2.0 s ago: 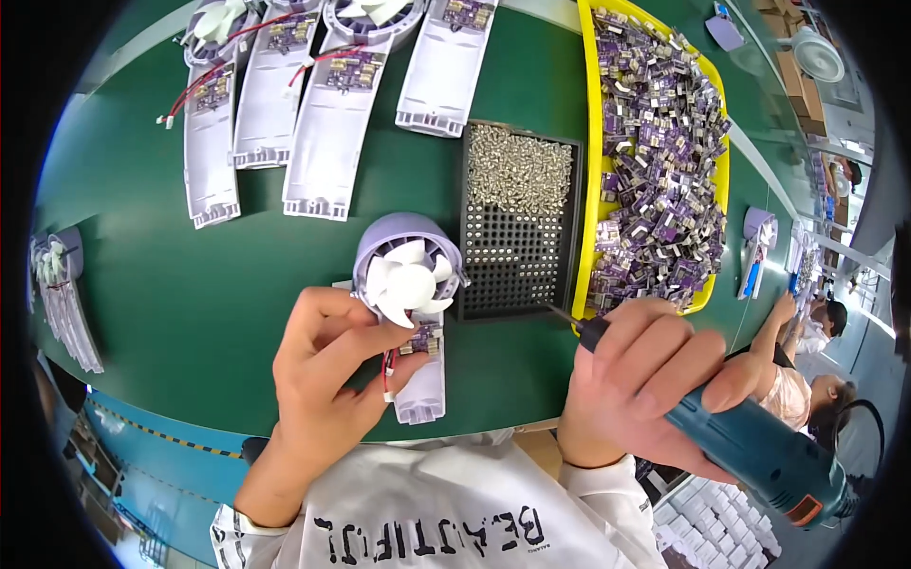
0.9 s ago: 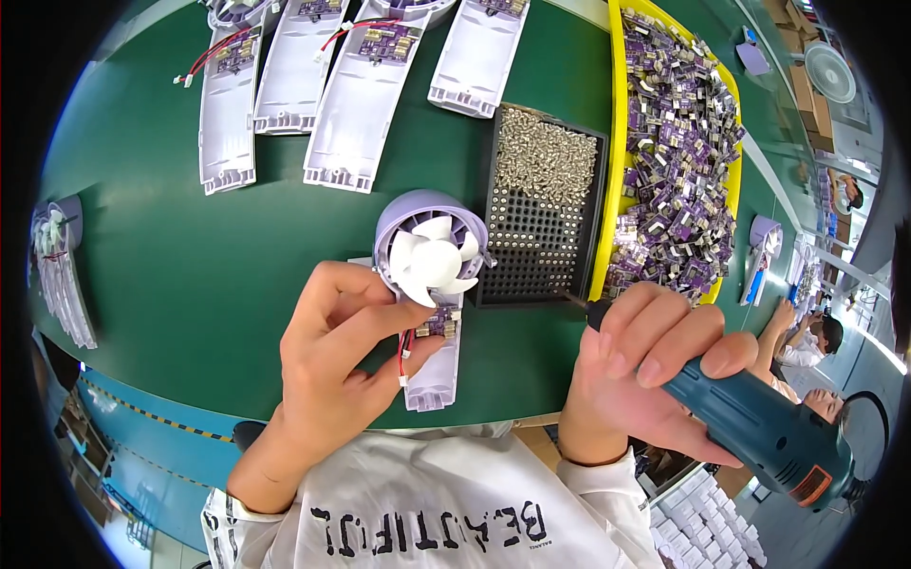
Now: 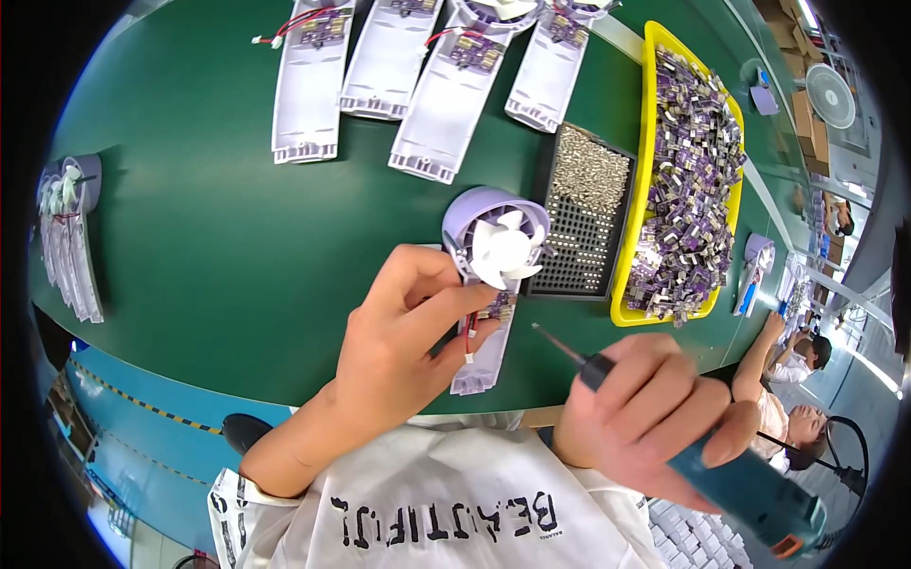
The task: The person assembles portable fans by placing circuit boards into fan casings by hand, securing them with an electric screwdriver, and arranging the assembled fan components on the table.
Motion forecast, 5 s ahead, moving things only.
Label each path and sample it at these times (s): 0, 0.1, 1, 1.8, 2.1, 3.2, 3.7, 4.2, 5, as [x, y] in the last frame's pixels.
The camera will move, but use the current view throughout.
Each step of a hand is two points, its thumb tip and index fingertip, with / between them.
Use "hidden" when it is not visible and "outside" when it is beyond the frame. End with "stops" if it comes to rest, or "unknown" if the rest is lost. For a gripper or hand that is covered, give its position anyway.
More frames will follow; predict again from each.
teal electric screwdriver: [712, 469] [684, 477] [621, 507] [704, 198] [702, 202] [639, 200] [644, 198] [665, 215] [637, 211]
lilac portable fan casing: [488, 289] [486, 290] [500, 290] [186, 116] [253, 48] [237, 53] stops
lilac portable fan casing: [81, 235] [81, 235] [81, 235] [81, 235] [81, 235] [108, 250] [216, 260] [375, 286] [416, 288]
lilac portable fan casing: hidden hidden [66, 245] [66, 245] [66, 245] [57, 272] [88, 241] stops
left hand: [474, 320]/[484, 295] [476, 321]/[483, 295] [486, 323]/[497, 291] [199, 130]/[203, 94] [265, 60]/[270, 29] [110, 280]/[95, 270] [219, 314]/[195, 300] [352, 323]/[350, 285] [390, 299]/[395, 290]
right hand: [703, 480]/[717, 443] [635, 482]/[679, 448] [585, 507]/[577, 455] [682, 236]/[701, 228] [671, 232]/[702, 240] [642, 251]/[671, 227] [646, 241]/[674, 222] [653, 258]/[684, 238] [646, 266]/[673, 238]

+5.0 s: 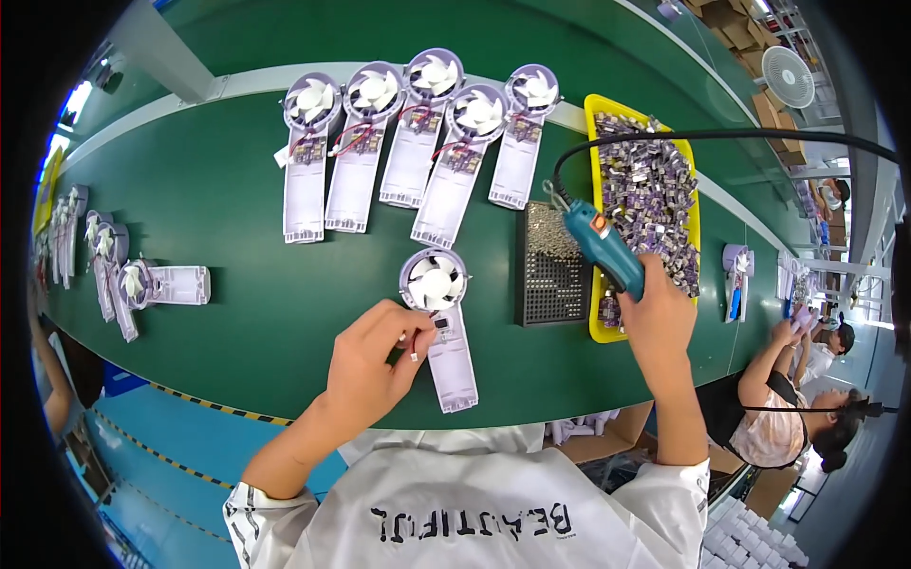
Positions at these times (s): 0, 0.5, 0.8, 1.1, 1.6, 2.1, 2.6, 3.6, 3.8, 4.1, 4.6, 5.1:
teal electric screwdriver: [608, 252] [662, 268] [492, 314] [499, 302] [478, 314] [450, 330] [724, 339] [689, 331] [688, 340] [696, 361] [632, 401] [597, 431]
lilac portable fan casing: [443, 326] [429, 328] [423, 332] [418, 333] [420, 334] [439, 329] [464, 321] [484, 320] [488, 321] stops
small purple circuit board: hidden [607, 298] [446, 332] [441, 333] [438, 338] [452, 334] [467, 331] [488, 330] [491, 329] stops
left hand: [424, 337]/[428, 328] [414, 319]/[411, 311] [414, 319]/[413, 306] [417, 320]/[416, 309] [415, 323]/[414, 310] [429, 350]/[424, 328] [460, 347]/[454, 326] [481, 346]/[474, 326] [483, 344]/[478, 325] [488, 342]/[481, 320] [492, 343]/[488, 319] [491, 340]/[488, 316]
right hand: [624, 294]/[640, 266] [604, 296]/[625, 277] [463, 350]/[477, 313] [465, 353]/[479, 318] [462, 350]/[467, 315] [465, 356]/[461, 319] [749, 391]/[694, 306] [715, 381]/[647, 295] [706, 392]/[639, 298] [724, 415]/[675, 329] [613, 431]/[601, 377] [537, 412]/[564, 384]

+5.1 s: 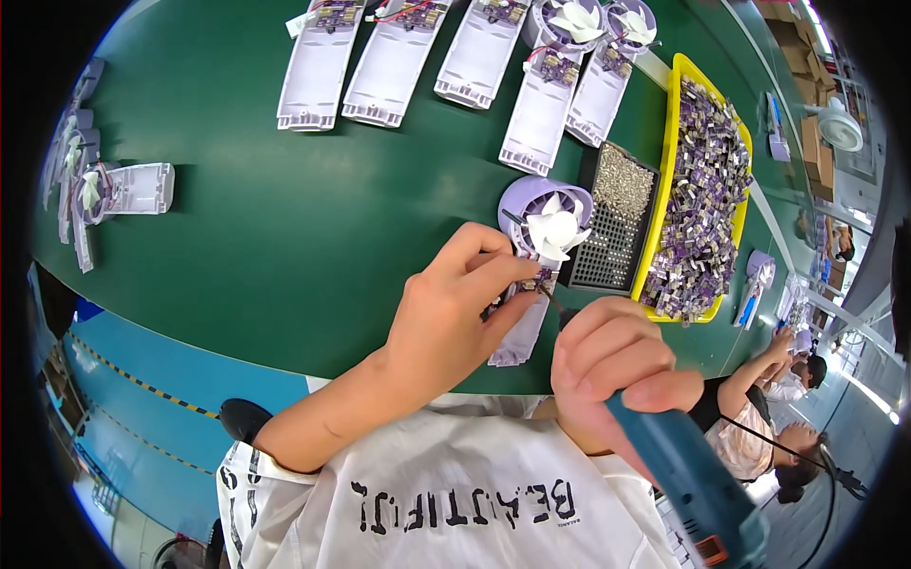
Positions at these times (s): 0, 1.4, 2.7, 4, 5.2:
teal electric screwdriver: [669, 455] [738, 171] [629, 324] [575, 282] [504, 295]
lilac portable fan casing: [534, 273] [285, 13] [281, 24] stops
lilac portable fan casing: [128, 191] [128, 191] [293, 285] [450, 312] [438, 306]
small purple circuit board: [534, 283] [291, 6] stops
small purple circuit board: hidden [716, 192] [572, 346] [466, 329] [447, 321]
left hand: [523, 299]/[529, 271] [282, 28]/[286, 8] [320, 304]/[340, 287] [444, 340]/[447, 341] [421, 310]/[431, 293]
right hand: [600, 420]/[640, 391] [715, 208]/[724, 195] [579, 346]/[589, 332] [488, 329]/[516, 303] [472, 334]/[489, 300]

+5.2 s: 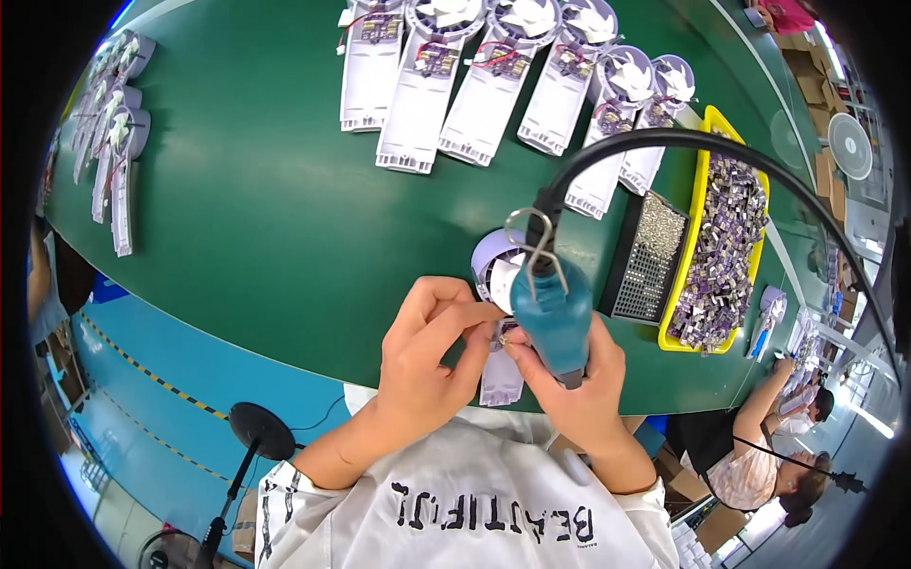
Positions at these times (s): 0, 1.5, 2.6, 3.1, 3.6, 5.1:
teal electric screwdriver: [552, 316] [520, 314] [769, 352] [769, 378] [735, 441] [746, 312]
lilac portable fan casing: [503, 320] [516, 310] [563, 302] [570, 303] [577, 302] [548, 283]
small purple circuit board: [503, 336] hidden [559, 316] [569, 316] [578, 314] hidden
left hand: [480, 325]/[493, 309] [501, 342]/[510, 312] [549, 328]/[551, 305] [557, 334]/[562, 302] [566, 327]/[571, 302] [531, 292]/[544, 265]
right hand: [521, 350]/[540, 320] [528, 354]/[545, 307] [777, 406]/[761, 309] [773, 428]/[770, 334] [723, 445]/[722, 406] [733, 329]/[719, 323]

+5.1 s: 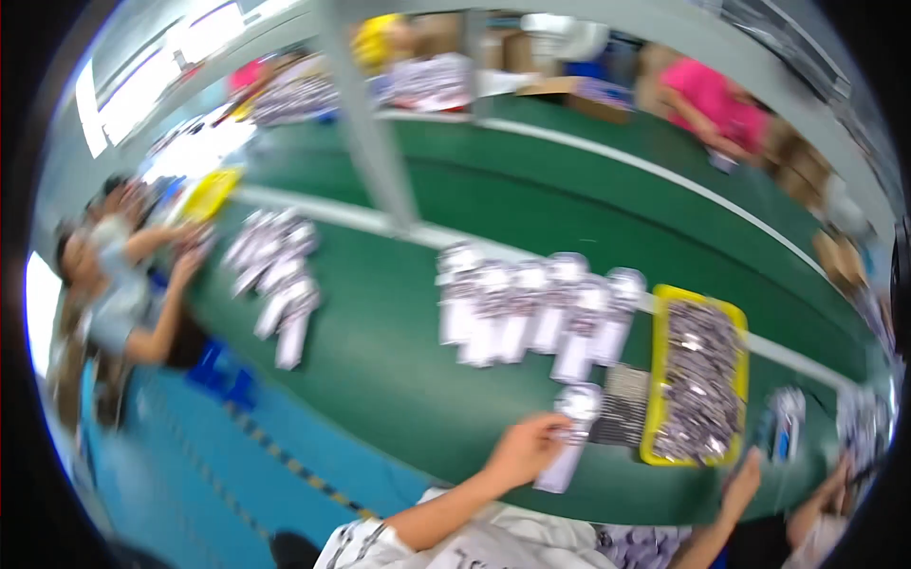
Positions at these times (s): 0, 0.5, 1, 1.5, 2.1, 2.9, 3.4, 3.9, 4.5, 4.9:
lilac portable fan casing: [455, 293] [455, 293] [455, 293] [455, 293] [455, 293] [455, 293] [455, 293] [455, 293] [455, 293] [485, 297]
lilac portable fan casing: [569, 434] [569, 436] [577, 433] [586, 445] [479, 424] [570, 261] [642, 211] [650, 163] hidden hidden
lilac portable fan casing: [582, 327] [582, 327] [582, 327] [582, 327] [595, 331] [659, 271] [665, 207] [666, 167] hidden hidden
lilac portable fan casing: [618, 316] [618, 316] [618, 316] [618, 316] [629, 333] [673, 275] [678, 217] [679, 178] hidden hidden
small purple circuit board: hidden [570, 434] hidden hidden [478, 424] [570, 260] hidden hidden hidden hidden
left hand: [560, 441]/[568, 425] [566, 443]/[572, 426] [570, 442]/[580, 424] [580, 450]/[591, 436] [474, 436]/[476, 417] [566, 270]/[570, 252] [626, 176]/[621, 169] [607, 170]/[608, 159] [481, 315]/[485, 289] [485, 300]/[489, 294]
right hand: [751, 457]/[740, 459] [751, 462]/[766, 462] [620, 323]/[627, 309] [650, 337]/[654, 325] [588, 335]/[601, 328] [666, 261]/[666, 261] [660, 178]/[668, 177] [643, 197]/[647, 191] [573, 318]/[568, 308] [570, 315]/[566, 308]

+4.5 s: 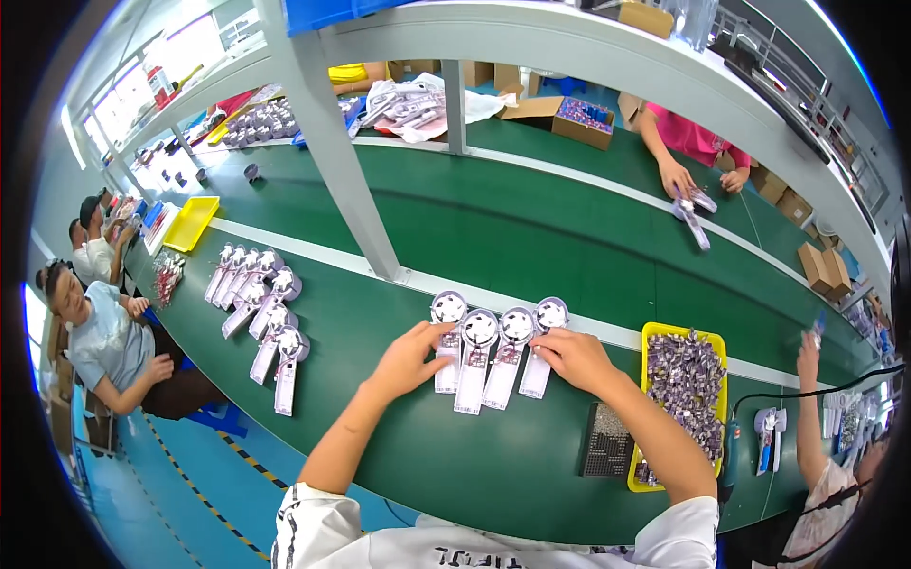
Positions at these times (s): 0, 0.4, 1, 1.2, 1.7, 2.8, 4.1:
lilac portable fan casing: [475, 358] [475, 358] [475, 358] [479, 360] [478, 360] [476, 358] [584, 184]
lilac portable fan casing: [447, 340] [450, 341] [446, 344] [445, 344] [445, 345] [446, 346] [572, 187]
lilac portable fan casing: [508, 356] [508, 356] [510, 358] [511, 357] [511, 357] [517, 354] [640, 206]
lilac portable fan casing: [542, 346] [542, 346] [542, 346] [542, 346] [539, 343] [543, 345] [649, 206]
left hand: [447, 357]/[449, 330] [449, 341]/[454, 334] [494, 363]/[482, 345] [480, 349]/[476, 345] [473, 348]/[469, 347] [462, 339]/[457, 338] [580, 165]/[577, 159]
right hand: [540, 352]/[535, 341] [537, 348]/[533, 340] [507, 370]/[511, 345] [509, 365]/[509, 344] [512, 373]/[506, 351] [522, 344]/[528, 338] [652, 184]/[654, 179]

